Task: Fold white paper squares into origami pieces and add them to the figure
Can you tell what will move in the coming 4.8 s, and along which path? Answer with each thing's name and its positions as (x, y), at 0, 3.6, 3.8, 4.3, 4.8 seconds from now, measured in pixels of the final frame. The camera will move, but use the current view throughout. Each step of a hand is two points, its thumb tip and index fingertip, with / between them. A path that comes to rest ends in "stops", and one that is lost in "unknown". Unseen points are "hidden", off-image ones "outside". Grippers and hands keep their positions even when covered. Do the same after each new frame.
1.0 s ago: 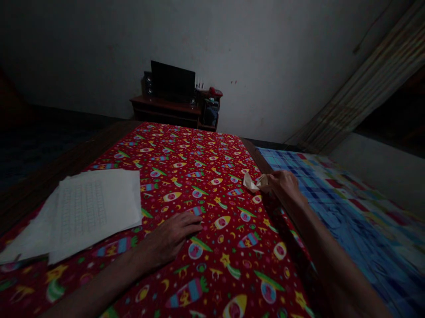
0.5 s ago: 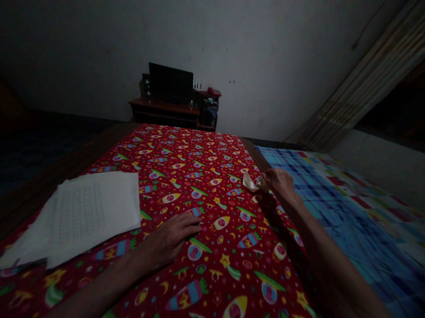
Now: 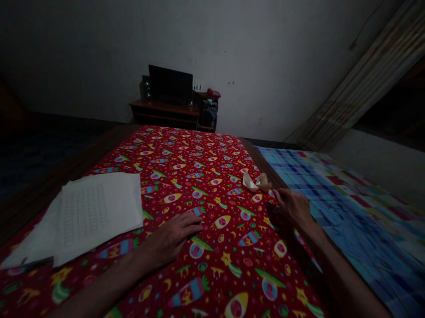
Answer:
white paper sheet: (100, 214) (100, 214) (100, 214) (99, 207) (105, 205)
right hand: (275, 192)/(276, 196) (294, 215)/(288, 207) (243, 226)/(236, 211) (230, 228)/(223, 214) (230, 228)/(222, 214)

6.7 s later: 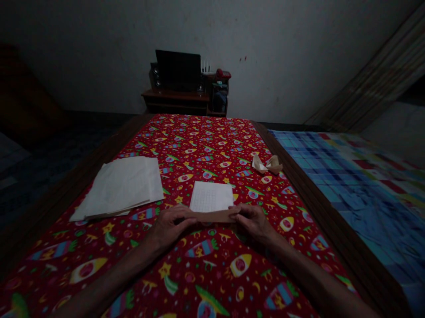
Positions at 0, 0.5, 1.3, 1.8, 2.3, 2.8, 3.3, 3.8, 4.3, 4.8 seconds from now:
white paper sheet: (212, 203) (213, 202) (218, 203) (231, 186) (225, 194) (219, 216) (221, 219) (210, 207) (212, 214) (213, 216)
white paper sheet: hidden hidden (210, 235) (211, 229) (155, 183) (134, 191) (128, 192) stops
left hand: (195, 218)/(198, 219) (190, 214)/(195, 214) (196, 221)/(195, 195) (201, 218)/(195, 208) (145, 182)/(137, 186) (146, 189)/(142, 169) (186, 215)/(202, 209) (193, 226)/(198, 229) (181, 229)/(186, 228) (184, 221)/(182, 227)
right hand: (233, 216)/(234, 220) (235, 209)/(236, 219) (241, 204)/(239, 204) (254, 190)/(253, 185) (248, 202)/(252, 201) (238, 217)/(240, 217) (237, 210)/(242, 209) (227, 233)/(214, 221) (239, 229)/(235, 233) (240, 227)/(239, 228)

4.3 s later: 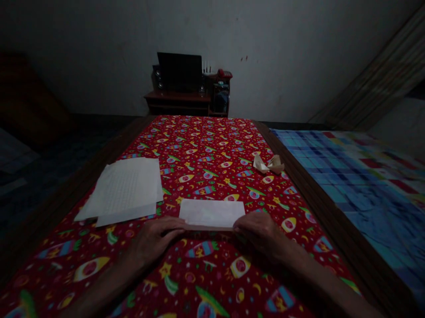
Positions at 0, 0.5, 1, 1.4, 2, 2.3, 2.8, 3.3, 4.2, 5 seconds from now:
white paper sheet: (211, 215) (212, 216) (225, 216) (222, 225) (212, 226) (211, 211) stops
left hand: (181, 229)/(187, 229) (184, 221)/(183, 227) (200, 223)/(210, 209) (198, 224)/(210, 221) (189, 235)/(201, 232) (194, 221)/(191, 232) (194, 213)/(189, 215) (210, 223)/(217, 210) (215, 235)/(225, 222) (192, 241)/(202, 224)
right hand: (239, 230)/(236, 233) (241, 227)/(240, 229) (237, 243)/(234, 243) (248, 224)/(238, 220) (236, 244)/(230, 243) (234, 214)/(237, 225) (231, 207)/(235, 216) (230, 204)/(235, 215) (220, 245)/(216, 218) (226, 248)/(219, 222)

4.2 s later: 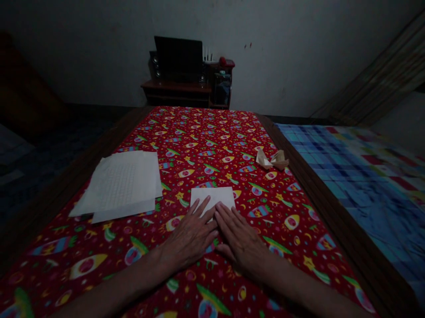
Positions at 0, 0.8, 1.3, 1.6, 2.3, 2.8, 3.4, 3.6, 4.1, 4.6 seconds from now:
white paper sheet: (212, 201) (212, 205) (212, 204) (213, 202) (209, 212) (214, 207) (214, 204) stops
left hand: (216, 232)/(227, 219) (192, 238)/(203, 221) (198, 236)/(206, 218) (196, 222)/(204, 208) (188, 213)/(204, 208) (199, 220)/(203, 217) (200, 203)/(200, 192) (202, 204)/(198, 188) (200, 205)/(199, 189) (213, 217)/(220, 206)
right hand: (221, 242)/(217, 216) (228, 245)/(220, 219) (229, 240)/(219, 223) (215, 228)/(205, 218) (224, 225)/(215, 224) (232, 220)/(226, 223) (227, 205)/(232, 216) (228, 205)/(231, 213) stops

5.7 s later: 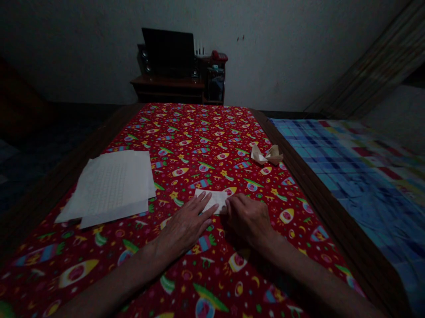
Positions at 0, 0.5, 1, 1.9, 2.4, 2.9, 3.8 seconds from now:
white paper sheet: (214, 201) (211, 202) (211, 201) (210, 202) (213, 214) (214, 215) (215, 211)
left hand: (208, 220)/(217, 207) (192, 225)/(204, 212) (202, 228)/(211, 211) (189, 215)/(198, 197) (198, 236)/(204, 233) (206, 243)/(207, 246) (206, 233)/(213, 228)
right hand: (228, 204)/(227, 205) (226, 238)/(219, 214) (223, 234)/(217, 213) (229, 205)/(226, 207) (222, 243)/(218, 240) (225, 240)/(222, 240) (222, 226)/(226, 232)

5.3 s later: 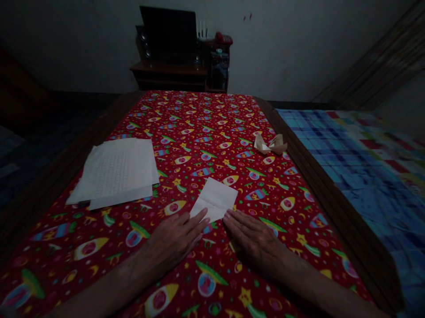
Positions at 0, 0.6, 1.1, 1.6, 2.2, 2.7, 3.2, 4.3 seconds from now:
white paper sheet: (214, 200) (215, 200) (218, 200) (219, 205) (216, 210) (215, 207) (215, 205) (220, 204)
left hand: (199, 233)/(210, 224) (204, 228)/(209, 221) (198, 215)/(207, 208) (201, 221)/(214, 213) (200, 224)/(211, 218) (199, 232)/(214, 222) (201, 236)/(218, 225) (201, 231)/(221, 219)
right hand: (240, 238)/(225, 221) (234, 192)/(232, 184) (238, 201)/(234, 193) (244, 220)/(233, 209) (231, 235)/(223, 235) (223, 214)/(228, 219) (223, 213)/(228, 217) (229, 244)/(220, 223)

